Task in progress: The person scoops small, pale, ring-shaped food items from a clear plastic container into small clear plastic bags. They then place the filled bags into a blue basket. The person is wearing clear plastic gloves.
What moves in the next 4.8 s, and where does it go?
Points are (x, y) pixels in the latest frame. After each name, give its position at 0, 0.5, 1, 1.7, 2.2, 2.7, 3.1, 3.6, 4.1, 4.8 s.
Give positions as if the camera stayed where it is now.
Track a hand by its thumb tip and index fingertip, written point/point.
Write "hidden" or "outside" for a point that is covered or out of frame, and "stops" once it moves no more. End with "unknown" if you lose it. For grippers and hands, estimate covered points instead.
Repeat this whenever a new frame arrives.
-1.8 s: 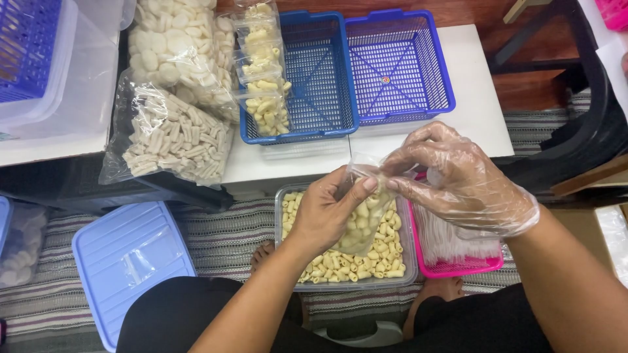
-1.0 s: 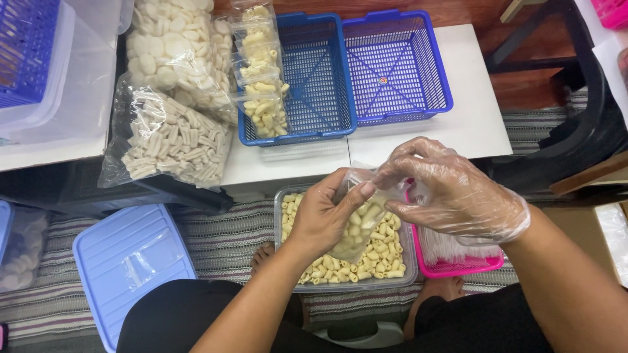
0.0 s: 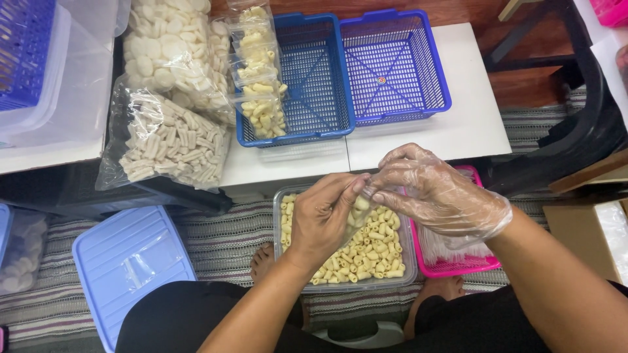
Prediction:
small clear zip bag of macaroni snacks: (357, 208) (357, 208) (355, 209) (359, 191) (359, 199) (356, 204) (352, 206) (353, 208) (357, 210) (364, 213)
single pale macaroni piece: hidden hidden hidden (370, 181) (367, 189) (400, 166) hidden hidden hidden hidden
left hand: (363, 192)/(368, 180) (353, 183)/(362, 181) (347, 176)/(356, 187) (377, 202)/(365, 171) (377, 204)/(368, 170) (372, 192)/(360, 163) (343, 170)/(341, 164) (350, 174)/(347, 180) (348, 167)/(348, 168) (358, 175)/(355, 182)
right hand: (377, 205)/(366, 190) (378, 189)/(374, 172) (368, 204)/(361, 188) (383, 190)/(376, 170) (376, 193)/(371, 189) (413, 177)/(412, 171) (391, 184)/(396, 165) (366, 178)/(365, 174) (373, 169)/(374, 167) (364, 179)/(368, 179)

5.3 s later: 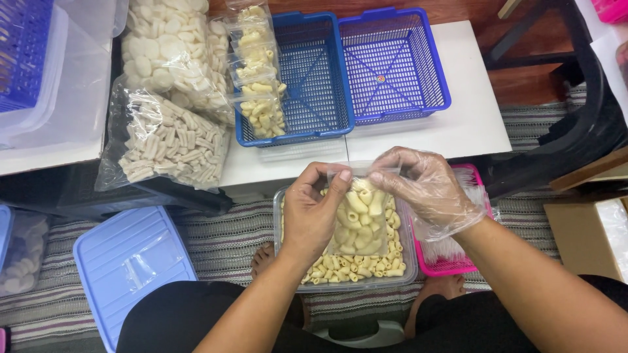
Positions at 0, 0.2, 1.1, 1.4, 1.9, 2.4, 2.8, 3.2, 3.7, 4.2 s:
small clear zip bag of macaroni snacks: (359, 212) (360, 209) (362, 210) (363, 195) (361, 207) (360, 212) (350, 219) (358, 205) (372, 209) (372, 222)
left hand: (348, 171)/(345, 174) (351, 175)/(346, 179) (364, 181)/(352, 186) (357, 179)/(355, 179) (364, 180)/(361, 185) (350, 171)/(353, 181) (345, 171)/(349, 160) (337, 174)/(369, 175) (361, 180)/(354, 181) (358, 176)/(351, 188)
right hand: (367, 177)/(367, 173) (371, 175)/(372, 172) (376, 177)/(381, 182) (375, 180)/(384, 182) (370, 181)/(376, 183) (380, 181)/(395, 191) (372, 191)/(359, 159) (372, 184)/(372, 176) (373, 178)/(374, 173) (372, 173)/(373, 176)

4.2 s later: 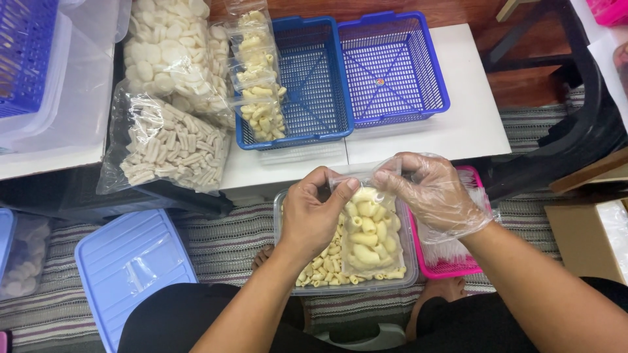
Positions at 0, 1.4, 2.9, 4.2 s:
small clear zip bag of macaroni snacks: (371, 225) (372, 226) (380, 239) (376, 233)
left hand: (357, 179)/(350, 191) (355, 177)/(342, 193) (367, 192)/(343, 206) (368, 197)/(361, 207)
right hand: (371, 175)/(372, 178) (382, 180)/(387, 190) (380, 196)/(391, 201) (379, 197)/(382, 205)

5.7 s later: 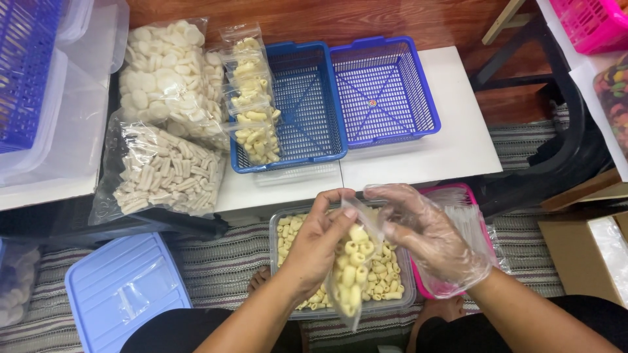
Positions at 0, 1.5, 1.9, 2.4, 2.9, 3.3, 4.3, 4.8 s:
small clear zip bag of macaroni snacks: (353, 263) (368, 255) (371, 250) (369, 236) (364, 228) (365, 231) (373, 230) (370, 219)
left hand: (355, 213)/(355, 197) (356, 213)/(356, 216) (357, 215)/(357, 210) (360, 218)/(359, 201) (369, 226)/(362, 217) (372, 237)/(366, 217) (369, 230)/(372, 214) (368, 228)/(361, 210)
right hand: (385, 226)/(369, 194) (387, 214)/(387, 220) (385, 215)/(384, 218) (374, 236)/(369, 213) (371, 244)/(361, 199) (371, 248)/(367, 216) (381, 217)/(366, 199) (373, 246)/(363, 204)

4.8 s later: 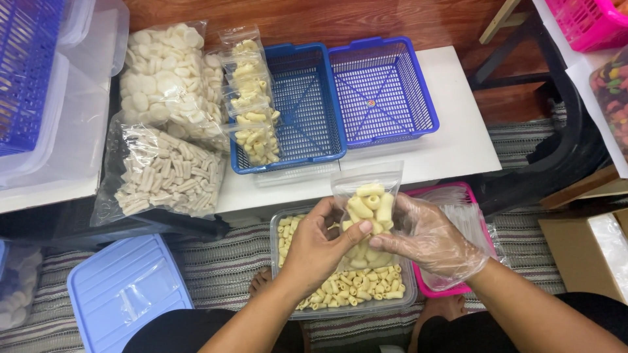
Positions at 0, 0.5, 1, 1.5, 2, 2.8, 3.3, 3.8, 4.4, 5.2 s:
small clear zip bag of macaroni snacks: (368, 218) (371, 219) (373, 233) (370, 229) (367, 225) (361, 213) (358, 216) (363, 200) (379, 223) (378, 236)
left hand: (366, 226)/(359, 209) (371, 231)/(359, 220) (378, 242)/(368, 227) (370, 232)/(361, 224) (367, 228)/(359, 224) (375, 233)/(357, 217) (382, 237)/(359, 221) (373, 238)/(360, 216) (378, 240)/(362, 218) (374, 237)/(371, 227)
right hand: (371, 245)/(362, 204) (373, 237)/(362, 198) (372, 234)/(363, 212) (377, 224)/(365, 201) (373, 240)/(358, 205) (360, 251)/(363, 229) (362, 279)/(349, 234) (370, 260)/(360, 219) (377, 237)/(372, 210) (380, 242)/(364, 223)

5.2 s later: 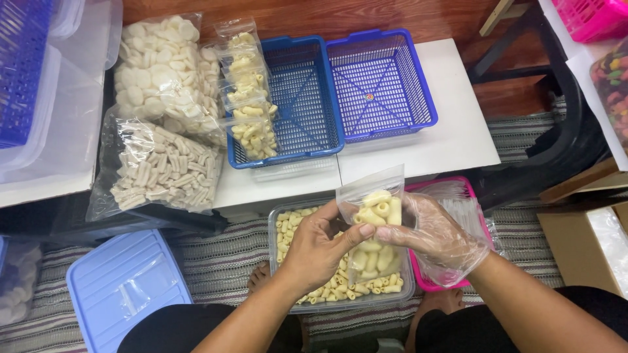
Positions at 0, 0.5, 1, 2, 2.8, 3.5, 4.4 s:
small clear zip bag of macaroni snacks: (374, 227) (372, 217) (367, 223) (368, 230) (368, 239) (365, 240) (372, 234)
left hand: (369, 229)/(367, 218) (362, 221)/(363, 209) (358, 214)/(351, 219) (364, 221)/(357, 216) (359, 212)/(358, 208) (370, 230)/(361, 212) (365, 223)/(364, 214)
right hand: (375, 233)/(360, 214) (375, 221)/(364, 204) (369, 228)/(358, 204) (371, 233)/(356, 211) (373, 202)/(369, 200) (374, 203)/(373, 204) (362, 222)/(366, 216)

